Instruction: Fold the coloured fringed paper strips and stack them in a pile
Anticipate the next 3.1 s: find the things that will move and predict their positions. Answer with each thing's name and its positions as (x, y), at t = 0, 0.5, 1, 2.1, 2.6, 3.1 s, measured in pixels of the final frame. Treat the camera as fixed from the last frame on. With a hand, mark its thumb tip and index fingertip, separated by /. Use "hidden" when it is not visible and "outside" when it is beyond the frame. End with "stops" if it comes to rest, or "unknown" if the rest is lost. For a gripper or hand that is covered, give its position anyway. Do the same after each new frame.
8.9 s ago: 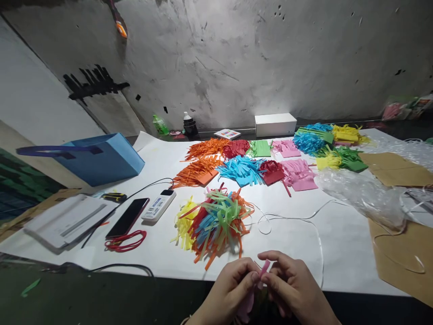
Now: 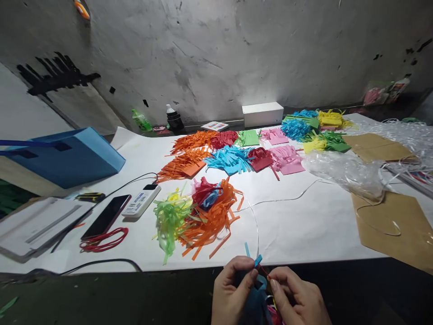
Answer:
blue paper tassel: (258, 293) (258, 293) (256, 289) (254, 285) (255, 291) (257, 287)
left hand: (259, 270)/(253, 269) (259, 269)/(254, 268) (258, 272)/(258, 273) (257, 281)/(259, 273) (262, 276)/(257, 281) (257, 283)/(262, 275)

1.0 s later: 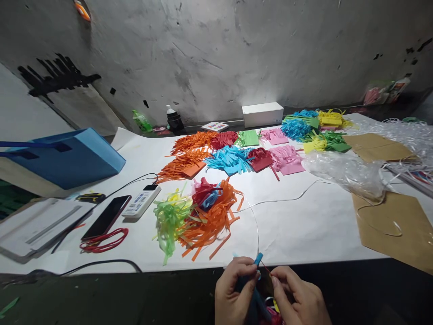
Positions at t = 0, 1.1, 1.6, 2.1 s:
left hand: (258, 273)/(258, 274) (257, 282)/(259, 274) (262, 277)/(257, 282) (257, 284)/(262, 277)
right hand: (272, 281)/(266, 287) (265, 271)/(264, 284) stops

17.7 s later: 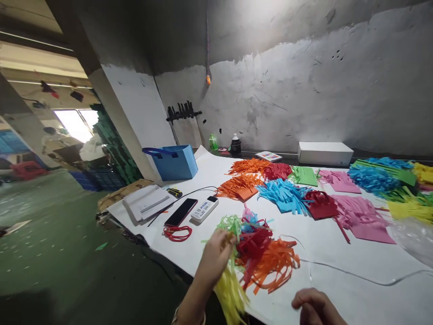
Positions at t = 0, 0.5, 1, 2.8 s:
light green paper tassel: (229, 231) (230, 237) outside outside
yellow paper tassel: (230, 293) (233, 278) outside outside
thin white string: hidden hidden (325, 286) (320, 295)
left hand: (233, 238)/(239, 244) (235, 258)/(235, 251) outside outside

